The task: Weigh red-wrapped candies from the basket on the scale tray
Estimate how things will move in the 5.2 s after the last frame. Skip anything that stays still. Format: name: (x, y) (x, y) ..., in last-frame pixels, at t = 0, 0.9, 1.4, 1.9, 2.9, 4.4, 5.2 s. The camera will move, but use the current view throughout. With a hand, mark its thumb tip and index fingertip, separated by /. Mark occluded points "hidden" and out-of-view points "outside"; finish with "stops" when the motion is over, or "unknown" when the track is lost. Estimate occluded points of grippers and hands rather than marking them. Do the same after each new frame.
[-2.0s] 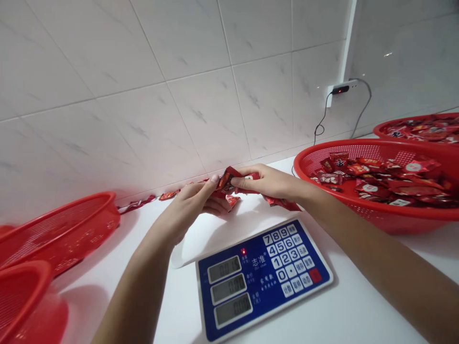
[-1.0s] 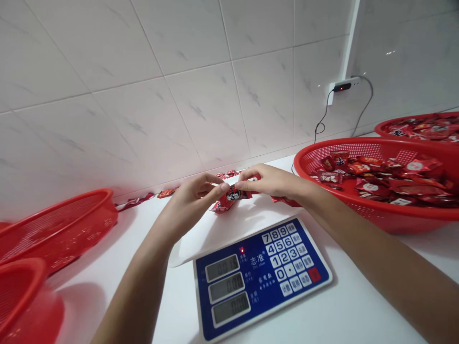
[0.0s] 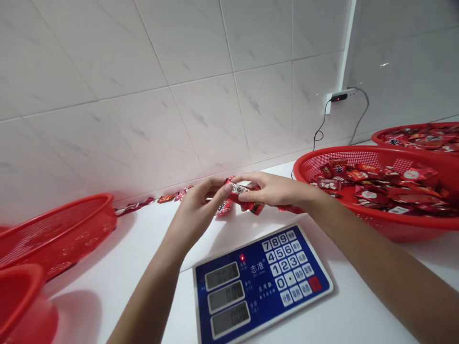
handful of red-wrapped candies: (280, 204) (275, 198) (276, 199) (280, 202) (279, 191) (266, 202) (260, 204)
red candy packet with white label: (238, 188) (231, 186) (234, 195) (233, 196) (240, 215) (241, 211) (241, 211)
left hand: (237, 184)/(233, 187) (232, 185)/(223, 187) (234, 202)/(230, 194) (240, 196)/(234, 218) (233, 218)/(220, 235) (231, 185)/(229, 185) (232, 173)/(213, 213)
right hand: (236, 199)/(224, 187) (229, 190)/(241, 193) (230, 189)/(241, 197) (232, 196)/(237, 197) (244, 178)/(237, 170) (223, 171)/(232, 203) (215, 176)/(239, 194)

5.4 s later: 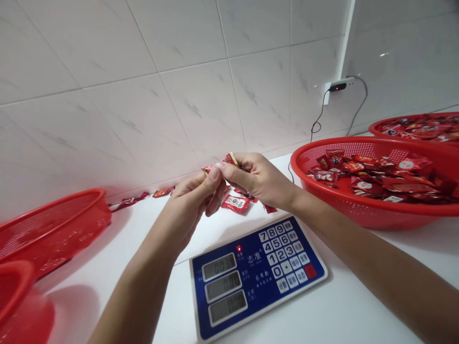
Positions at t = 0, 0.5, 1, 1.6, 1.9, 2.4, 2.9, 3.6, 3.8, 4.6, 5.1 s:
handful of red-wrapped candies: (257, 196) (267, 189) (267, 182) (270, 172) hidden hidden hidden hidden hidden hidden hidden
red candy packet with gold edge: (222, 165) (204, 181) (220, 210) stops
red candy packet with round label: hidden hidden hidden (231, 190) (223, 182) (221, 181) (217, 177) (216, 187) (195, 186) hidden hidden
left hand: (225, 166)/(216, 203) (209, 181)/(197, 194) (218, 202)/(218, 215) (238, 191)/(231, 212) (228, 175)/(233, 186) (226, 174)/(225, 188) (224, 178)/(222, 176) (226, 185)/(222, 195) (204, 187)/(193, 202) (232, 190)/(227, 207) (228, 188)/(222, 211)
right hand: (208, 166)/(226, 186) (229, 141)/(228, 164) (250, 140)/(243, 147) (236, 149)/(240, 164) (215, 176)/(225, 191) (211, 174)/(220, 188) (213, 168)/(233, 188) (214, 194)/(224, 190) (224, 171)/(232, 173) (217, 182)/(226, 180) (212, 165)/(215, 194)

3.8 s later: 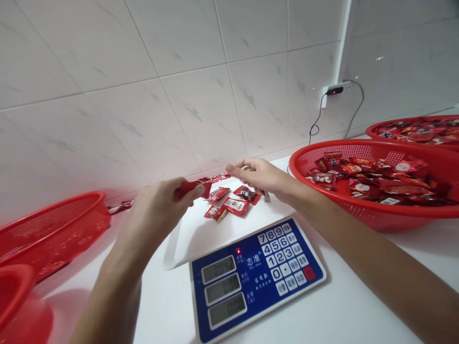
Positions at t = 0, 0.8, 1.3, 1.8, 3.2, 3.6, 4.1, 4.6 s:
red candy packet with round label: (195, 189) hidden hidden (201, 211) stops
dark red candy packet with white lettering: hidden (220, 187) (218, 192) (213, 176) (223, 183) (219, 183) (216, 185) (222, 203)
left hand: (205, 190)/(194, 205) (231, 193)/(227, 210) (228, 191)/(222, 214) (214, 179)/(214, 185) (222, 189)/(215, 193) (216, 184)/(217, 186) (222, 189)/(225, 187) (230, 213)/(230, 215)
right hand: (223, 174)/(232, 176) (217, 185)/(225, 183) (213, 169)/(215, 198) (215, 164)/(222, 191) (213, 191)/(222, 194) (214, 169)/(233, 198) (213, 180)/(234, 192) (229, 166)/(241, 173)

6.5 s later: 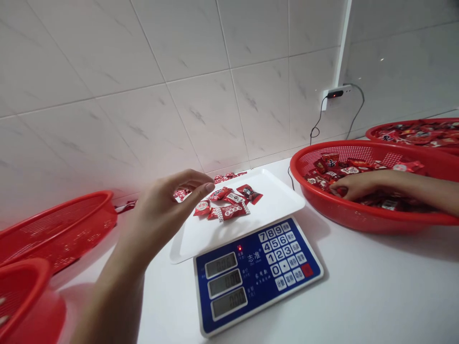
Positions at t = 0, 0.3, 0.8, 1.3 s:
dark red candy packet with white lettering: (232, 211) (232, 211) (232, 211) (234, 198)
left hand: (215, 185)/(214, 189) (227, 189)/(218, 173) (255, 213)/(248, 187) (242, 196)/(239, 199)

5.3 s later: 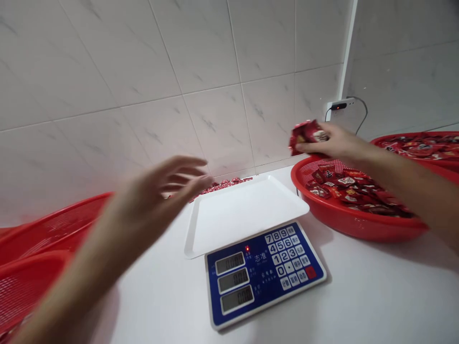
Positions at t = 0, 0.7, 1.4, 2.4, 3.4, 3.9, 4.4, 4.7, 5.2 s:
handful of dark red-wrapped candies: (308, 138) (256, 182) (259, 181) (262, 179) (262, 185) (265, 180) (256, 192) (259, 189) (262, 186)
red candy packet with gold print: hidden (232, 189) (235, 186) (231, 179) (234, 189) (232, 217) (234, 212) stops
left hand: (223, 178)/(214, 165) (246, 190)/(244, 195) (243, 185)/(229, 207) (229, 180)/(227, 183) (241, 185)/(231, 194) (236, 208)/(224, 222) (248, 189)/(246, 188) (246, 189)/(251, 186) (240, 183)/(235, 192)
right hand: (290, 151)/(291, 141) (242, 198)/(247, 188) (239, 192)/(250, 190) (241, 185)/(252, 186) (242, 194)/(252, 191) (249, 188)/(260, 187) (242, 207)/(249, 201) (242, 199)/(249, 197) (243, 193)/(253, 193)

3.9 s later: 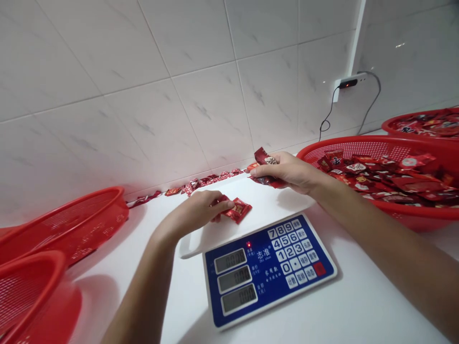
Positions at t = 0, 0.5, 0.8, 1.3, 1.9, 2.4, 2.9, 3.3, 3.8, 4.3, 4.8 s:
handful of dark red-wrapped candies: (267, 167) (257, 181) (261, 177) (264, 174) (262, 179) (263, 176) (263, 175) (262, 179) (261, 169) (259, 172) (257, 171)
orange-red candy packet: hidden hidden hidden (241, 170) (236, 184) (233, 171) (237, 178) (237, 182) hidden hidden hidden
left hand: (235, 200)/(222, 215) (247, 178)/(245, 178) (245, 178)/(251, 175) (237, 172)/(232, 182) (242, 186)/(235, 193) (229, 178)/(226, 182) (239, 178)/(234, 188) (244, 182)/(235, 197) (248, 178)/(239, 187) (244, 182)/(237, 177) (244, 190)/(240, 187)
right hand: (248, 177)/(262, 176) (241, 199)/(248, 192) (240, 190)/(249, 187) (241, 183)/(253, 183) (244, 193)/(251, 187) (241, 185)/(251, 186) (241, 183)/(254, 183) (243, 189)/(253, 185) (237, 173)/(248, 173) (235, 184)/(247, 184) (236, 184)/(251, 182)

